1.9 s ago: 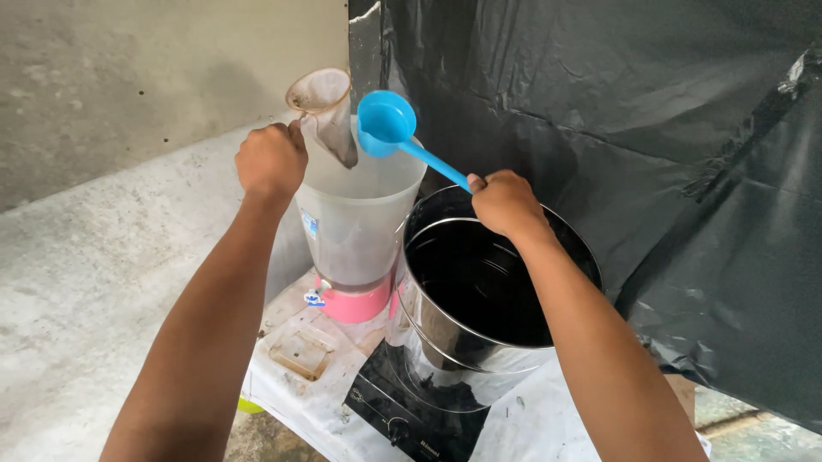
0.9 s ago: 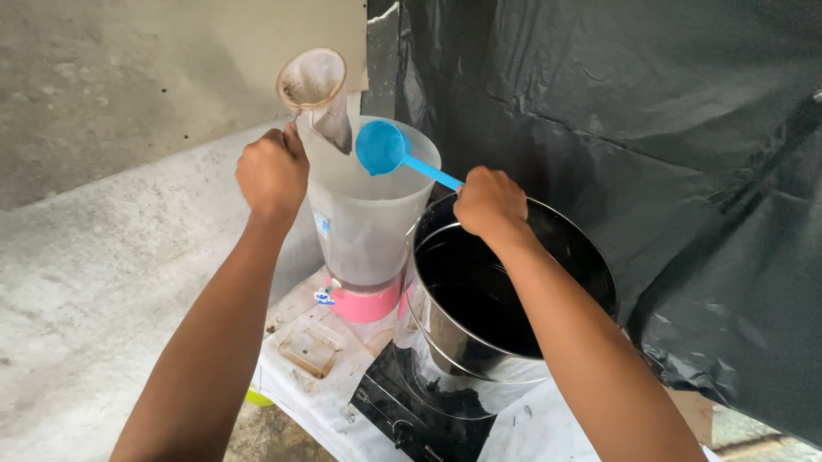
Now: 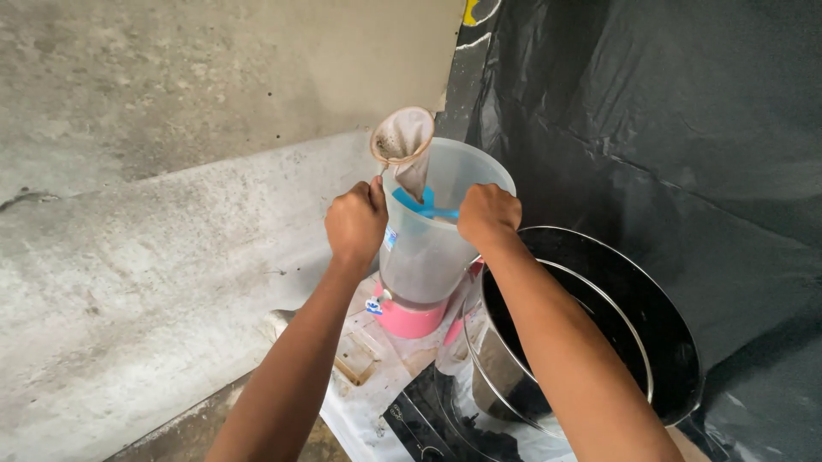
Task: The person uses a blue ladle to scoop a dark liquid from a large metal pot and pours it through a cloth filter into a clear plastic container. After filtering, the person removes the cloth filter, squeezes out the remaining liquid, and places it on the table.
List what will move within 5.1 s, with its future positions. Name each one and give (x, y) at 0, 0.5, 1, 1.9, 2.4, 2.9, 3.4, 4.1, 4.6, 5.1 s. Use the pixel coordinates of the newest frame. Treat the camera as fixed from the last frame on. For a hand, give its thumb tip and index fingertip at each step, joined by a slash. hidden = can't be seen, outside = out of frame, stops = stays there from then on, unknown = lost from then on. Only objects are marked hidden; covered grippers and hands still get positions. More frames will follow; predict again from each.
blue plastic ladle: (425, 208) (430, 219) (435, 251) (475, 224) stops
cloth filter with wire handle: (405, 145) (407, 153) (404, 159) (408, 138) (382, 101) (334, 227) (341, 320) (352, 346) (351, 350) (344, 347)
left hand: (375, 181)/(371, 209) (379, 187)/(377, 214) (377, 190)/(374, 218) (372, 170)/(367, 203) (340, 157)/(345, 194) (313, 298)/(314, 316) (335, 383)/(337, 383) (352, 425)/(355, 422) (346, 430)/(354, 422) (353, 426)/(343, 426)
right hand: (477, 208)/(476, 215) (474, 210)/(470, 219) (480, 209)/(478, 214) (470, 197)/(468, 199) (365, 167)/(351, 181) (313, 288)/(307, 289) (335, 362)/(331, 366) (350, 388)/(348, 388) (348, 401)/(342, 409) (333, 400)/(333, 404)

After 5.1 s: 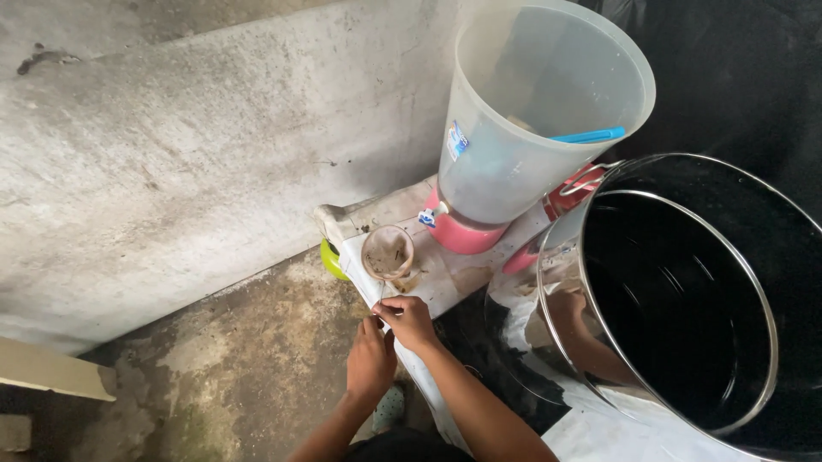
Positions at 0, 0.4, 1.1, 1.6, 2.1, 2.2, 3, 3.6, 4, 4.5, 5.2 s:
cloth filter with wire handle: (388, 255) (400, 263) (398, 255) (408, 254) (406, 258) (400, 254) (397, 268) (396, 253) (402, 260) (413, 248) (412, 258)
left hand: (391, 332)/(382, 330) (372, 311)/(383, 329) (359, 308)/(364, 319) (365, 302)/(373, 311) (357, 303)/(366, 314) (353, 300)/(363, 310) (386, 319)/(370, 328) (383, 309)/(366, 324) (388, 311)/(379, 331) (364, 313)/(369, 312) (370, 339)/(375, 328)
right hand: (373, 306)/(373, 308) (377, 304)/(370, 312) (424, 295)/(416, 293) (437, 278)/(418, 287) (425, 273)/(426, 283) (428, 270)/(437, 282) (409, 259)/(412, 262) (425, 256)/(434, 283) (391, 301)/(381, 314) (421, 293)/(417, 302) (421, 297)/(421, 310)

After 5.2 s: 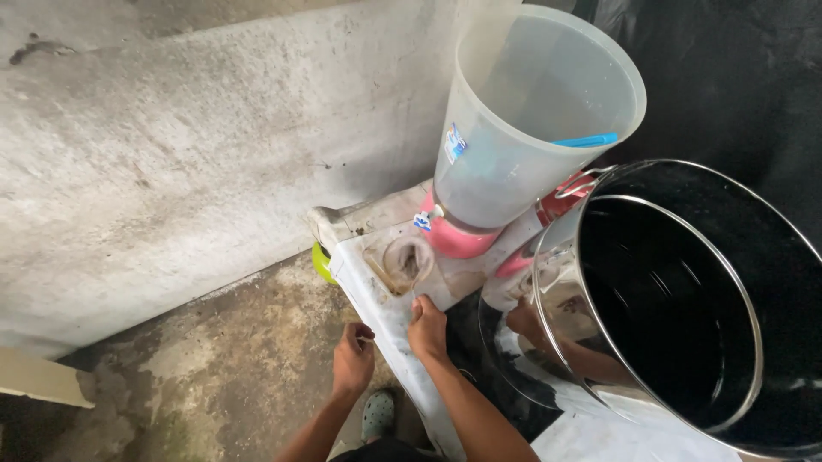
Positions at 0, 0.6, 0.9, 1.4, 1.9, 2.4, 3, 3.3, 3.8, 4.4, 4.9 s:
cloth filter with wire handle: (408, 262) (408, 259) (403, 268) (406, 251) (407, 244) (399, 257) (391, 249) (378, 234) (395, 243) (385, 250) (387, 240)
left hand: (365, 343)/(371, 332) (367, 350)/(380, 341) (366, 355)/(379, 348) (366, 354)/(379, 349) (367, 363)/(377, 358) (363, 362)/(376, 355) (395, 280)/(400, 283) (366, 264)/(375, 275) (366, 270)/(371, 280) (344, 274)/(351, 283) (392, 271)/(393, 268)
right hand: (417, 302)/(417, 314) (419, 302)/(412, 307) (417, 307)/(412, 318) (417, 297)/(409, 302) (415, 289)/(410, 294) (411, 298)/(406, 301) (396, 299)/(389, 292) (402, 297)/(399, 293) (415, 262)/(413, 264) (419, 261)/(420, 268) (400, 264)/(406, 261)

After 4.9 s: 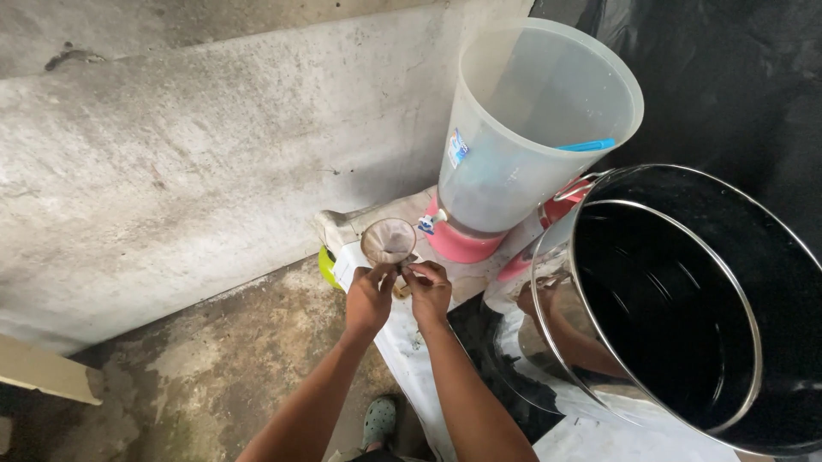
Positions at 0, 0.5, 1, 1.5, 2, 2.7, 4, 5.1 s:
left hand: (393, 274)/(394, 271) (399, 271)/(394, 273) (396, 275)/(397, 276) (395, 275)/(391, 276) (391, 268)/(388, 269) (403, 271)/(399, 271) stops
right hand: (401, 267)/(407, 264) (397, 273)/(401, 272) (397, 269)/(403, 268) (416, 272)/(417, 268) (412, 270)/(412, 265) (412, 277)/(411, 269) (427, 275)/(423, 273) (436, 263)/(435, 263)

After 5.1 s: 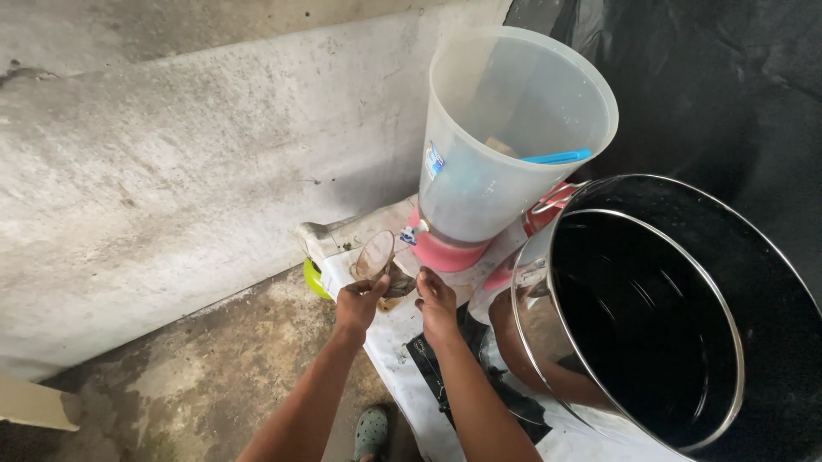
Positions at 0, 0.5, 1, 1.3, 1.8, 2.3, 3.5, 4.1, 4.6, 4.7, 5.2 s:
cloth filter with wire handle: (380, 259) (369, 250) (369, 244) (374, 242) (378, 245) (371, 241) (377, 257) (367, 254) (362, 254) (363, 253) (366, 249)
left hand: (390, 279)/(386, 291) (397, 288)/(386, 283) (393, 282)/(387, 281) (392, 284)/(391, 284) (394, 292)/(391, 291) (392, 283)/(385, 285) (394, 279)/(392, 284) (392, 277)/(389, 286) (386, 282)/(385, 274) (390, 288)/(382, 269) (373, 284)/(372, 263)
right hand: (418, 271)/(417, 270) (401, 272)/(401, 273) (398, 272)/(397, 276) (402, 270)/(401, 274) (400, 281)/(400, 280) (409, 268)/(410, 258) (405, 278)/(400, 272) (393, 284)/(395, 279) (405, 277)/(403, 280) (405, 276)/(404, 281) (429, 267)/(432, 266)

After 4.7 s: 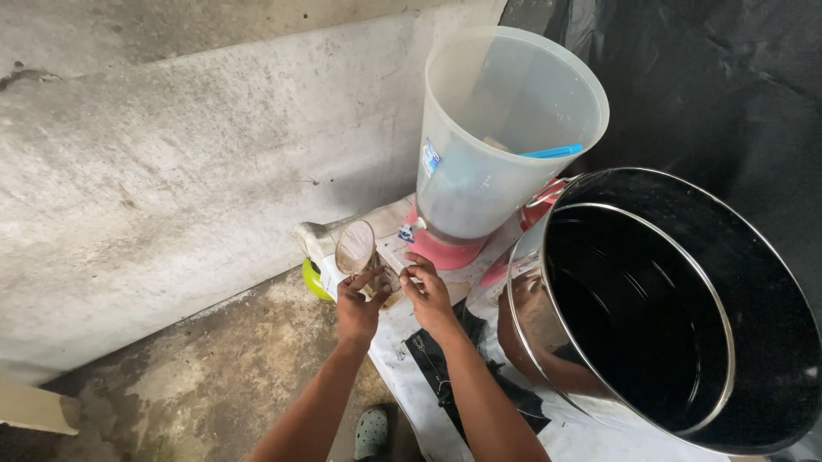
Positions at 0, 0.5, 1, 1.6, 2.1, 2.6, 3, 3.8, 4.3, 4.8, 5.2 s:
cloth filter with wire handle: (360, 253) (363, 248) (354, 255) (359, 243) (361, 265) (370, 256) (382, 269) (379, 266) stops
left hand: (387, 286)/(378, 269) (370, 283)/(368, 262) (358, 291)/(358, 282) (362, 285)/(362, 277) (353, 303)/(341, 286) (374, 290)/(373, 281) (388, 299)/(385, 292) (347, 339)/(347, 339) (370, 310)/(365, 312) (357, 329)/(356, 261) (387, 295)/(350, 261)
right hand: (402, 274)/(400, 280) (425, 266)/(428, 265) (428, 275)/(427, 276) (413, 287)/(414, 286) (397, 298)/(401, 299) (374, 321)/(378, 320) (382, 333)/(381, 329) (364, 317)/(367, 318) (393, 297)/(413, 270) (420, 307)/(395, 262) (390, 297)/(395, 260)

